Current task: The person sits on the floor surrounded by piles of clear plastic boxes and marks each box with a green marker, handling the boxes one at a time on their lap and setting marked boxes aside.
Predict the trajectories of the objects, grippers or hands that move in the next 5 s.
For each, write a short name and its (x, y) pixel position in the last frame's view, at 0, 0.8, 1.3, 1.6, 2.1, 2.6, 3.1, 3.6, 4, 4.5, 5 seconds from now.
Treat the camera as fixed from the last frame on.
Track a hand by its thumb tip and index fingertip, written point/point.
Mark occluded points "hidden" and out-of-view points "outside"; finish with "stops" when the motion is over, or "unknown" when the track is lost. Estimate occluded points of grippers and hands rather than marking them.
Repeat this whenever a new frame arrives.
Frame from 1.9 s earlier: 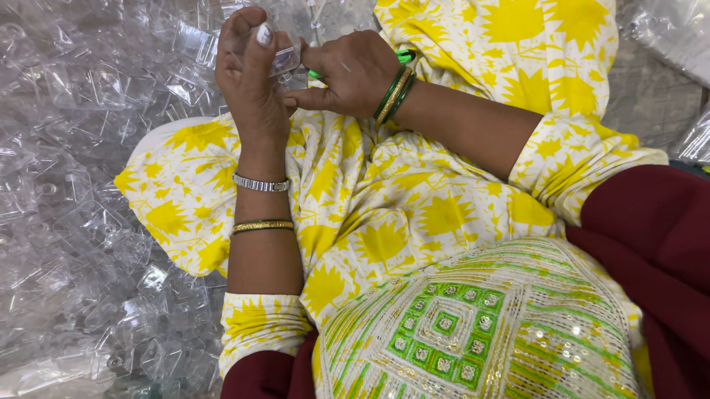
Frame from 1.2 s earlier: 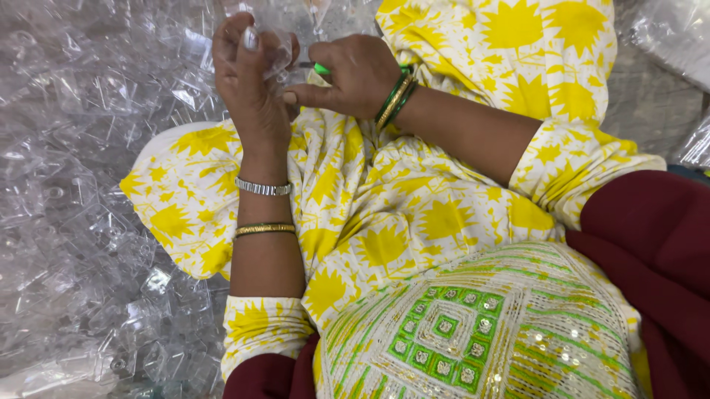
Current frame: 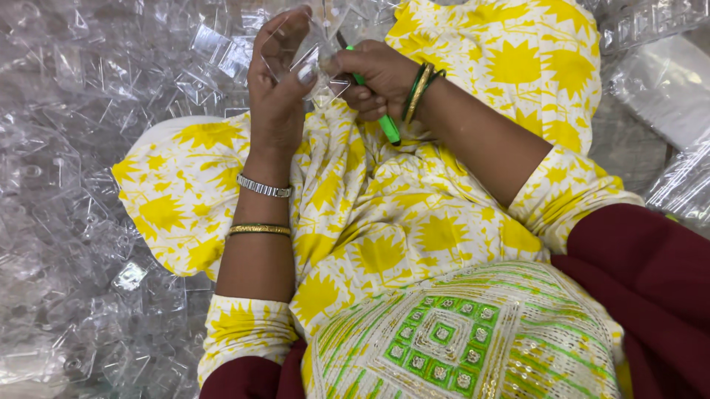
green marker-like cutter: (371, 96) (341, 60) (368, 73) (370, 80) (362, 81) (363, 75) (323, 63) (328, 68) (351, 41) (347, 44) (314, 68)
clear plastic box: (314, 53) (281, 58) (299, 56) (296, 66) (287, 62) (281, 61) (270, 52) (261, 51) (293, 49) (282, 68) (275, 71)
left hand: (307, 71)/(289, 19) (262, 34)/(261, 33) (300, 35)/(284, 27) (294, 34)/(285, 32) (271, 35)/(275, 41) (283, 41)/(267, 32) (280, 47)/(258, 24) (279, 42)/(241, 20) (273, 45)/(271, 14) (243, 41)/(274, 45) (231, 53)/(253, 48)
right hand: (329, 65)/(354, 85) (308, 98)/(338, 64) (308, 105)/(332, 66) (306, 111)/(340, 88) (295, 111)/(313, 62) (296, 107)/(330, 77) (292, 89)/(327, 65) (297, 89)/(330, 78) (316, 44)/(321, 35) (341, 22)/(334, 52) (315, 50)/(322, 75)

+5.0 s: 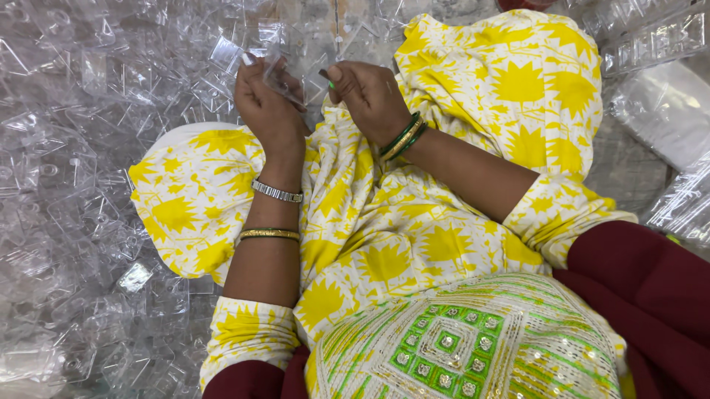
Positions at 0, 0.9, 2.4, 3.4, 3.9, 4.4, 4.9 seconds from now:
green marker-like cutter: (331, 83) (375, 60) (360, 81) (463, 9) (449, 27) (386, 10) (374, 3)
clear plastic box: (293, 84) (309, 79) (299, 77) hidden hidden hidden hidden
left hand: (252, 66)/(272, 62) (266, 60)/(297, 69) (251, 65)/(266, 70) (267, 62)/(272, 66) (278, 63)/(276, 64) (285, 56)/(270, 53) (290, 42)/(273, 40)
right hand: (333, 66)/(338, 89) (333, 70)/(346, 72) (319, 92)/(341, 80) (428, 1)/outside (415, 24)/(417, 20) (346, 11)/outside (340, 29)/(342, 11)

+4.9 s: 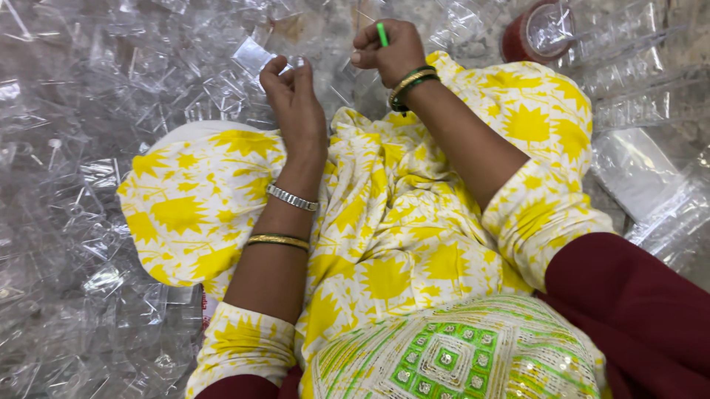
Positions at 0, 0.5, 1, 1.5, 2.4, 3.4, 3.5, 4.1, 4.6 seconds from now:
green marker-like cutter: (383, 35) (401, 95) hidden hidden hidden (395, 98) (398, 96) (397, 71) (397, 83)
clear plastic box: (346, 64) (336, 95) (334, 107) (342, 109) (315, 97) (344, 78) (353, 73) (353, 105) (335, 79)
left hand: (304, 56)/(285, 51) (301, 61)/(331, 80) (307, 65)/(323, 86) (316, 69)/(314, 84) (259, 72)/(292, 87) (300, 67)/(313, 64) (314, 72)/(320, 66) (328, 70)/(363, 94) (324, 73)/(301, 48)
right hand: (348, 52)/(353, 37) (372, 70)/(364, 69) (372, 73)/(372, 86) (380, 62)/(380, 79) (349, 87)/(354, 107) (367, 82)/(364, 77) (373, 80)/(371, 72) (371, 75)/(375, 80) (360, 88)/(372, 85)

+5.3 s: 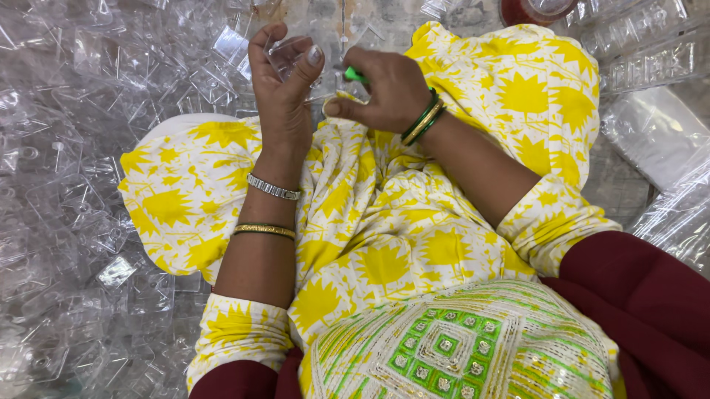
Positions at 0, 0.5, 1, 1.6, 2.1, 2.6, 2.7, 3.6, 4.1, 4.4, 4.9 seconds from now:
green marker-like cutter: (355, 75) (383, 90) (382, 96) (389, 39) (380, 18) outside (316, 16) (355, 36) (389, 50) (371, 32) (367, 64)
clear plastic box: (300, 64) (299, 66) (308, 66) (349, 59) hidden hidden hidden hidden hidden hidden hidden
clear plastic box: hidden hidden hidden hidden hidden hidden hidden hidden hidden (333, 31) (292, 41)
left hand: (315, 58)/(279, 28) (321, 59)/(291, 30) (310, 52)/(298, 37) (348, 89)/(324, 36) (292, 52)/(269, 38) (232, 66)/(207, 57) (231, 69)/(210, 59) (254, 53)/(222, 47) (278, 48)/(251, 37) (284, 49)/(266, 38) (282, 57)/(267, 46)
right hand: (324, 113)/(355, 76) (318, 114)/(354, 93) (315, 114)/(356, 102) (358, 48)/(366, 56) unknown

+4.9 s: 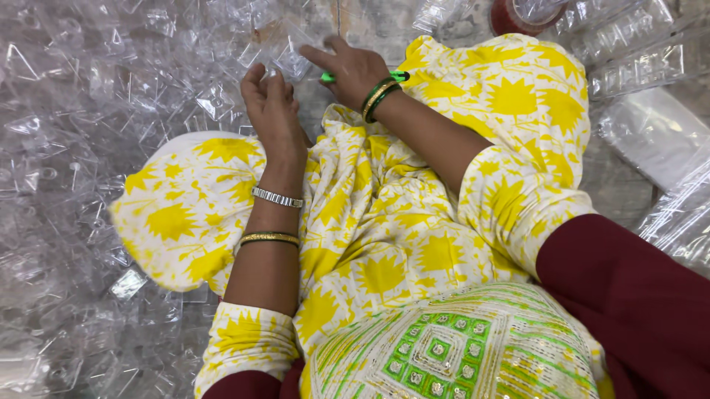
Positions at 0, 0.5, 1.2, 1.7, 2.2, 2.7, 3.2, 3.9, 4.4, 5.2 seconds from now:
green marker-like cutter: (362, 78) (375, 45) (386, 57) (395, 53) (385, 73) (399, 78) (403, 58) (408, 32) (387, 47) (358, 66)
clear plastic box: (288, 59) (324, 66) (314, 70) (310, 67) (337, 101) (340, 90) (324, 88) (372, 40) hidden hidden
left hand: (279, 74)/(265, 64) (332, 89)/(285, 55) (268, 64)/(308, 63) (270, 62)/(303, 75) (314, 67)/(331, 101) (294, 65)/(311, 87) (288, 67)/(317, 94) (286, 66)/(311, 70) (284, 68)/(298, 70) (284, 71)/(278, 68)
right hand: (326, 80)/(309, 51) (352, 52)/(354, 46) (349, 66)/(349, 59) (352, 53)/(353, 50) (348, 77)/(353, 66) (362, 74)/(352, 68) (364, 47)/(353, 65) (395, 40)/(392, 35) unknown

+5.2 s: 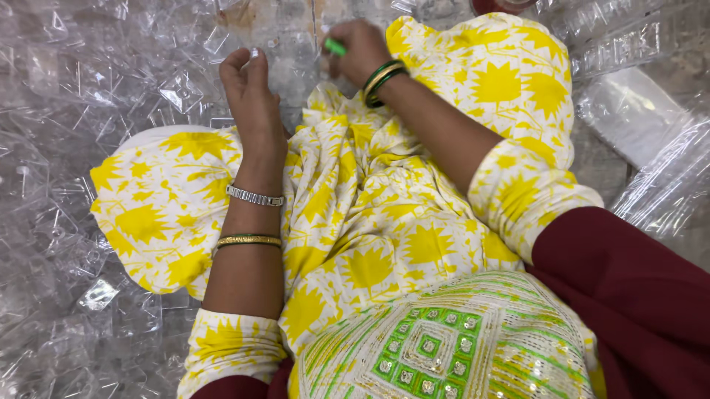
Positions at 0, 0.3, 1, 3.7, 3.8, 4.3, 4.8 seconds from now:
green marker-like cutter: (335, 47) (358, 35) (337, 63) outside (334, 4) (400, 53) (378, 52)
clear plastic box: (311, 64) (299, 72) (284, 64) hidden hidden hidden hidden
clear plastic box: hidden hidden hidden hidden (311, 32) (321, 53) (318, 43)
left hand: (256, 53)/(249, 50) (258, 53)/(282, 66) (243, 53)/(264, 42) (275, 51)/(260, 47) (275, 47)/(255, 41) (274, 48)/(293, 53) (287, 53)/(286, 55)
right hand: (323, 67)/(324, 50) (325, 53)/(326, 42) (301, 86)/(341, 72) (313, 6)/outside (323, 23)/outside (360, 27)/(374, 28) (334, 53)/(335, 21)

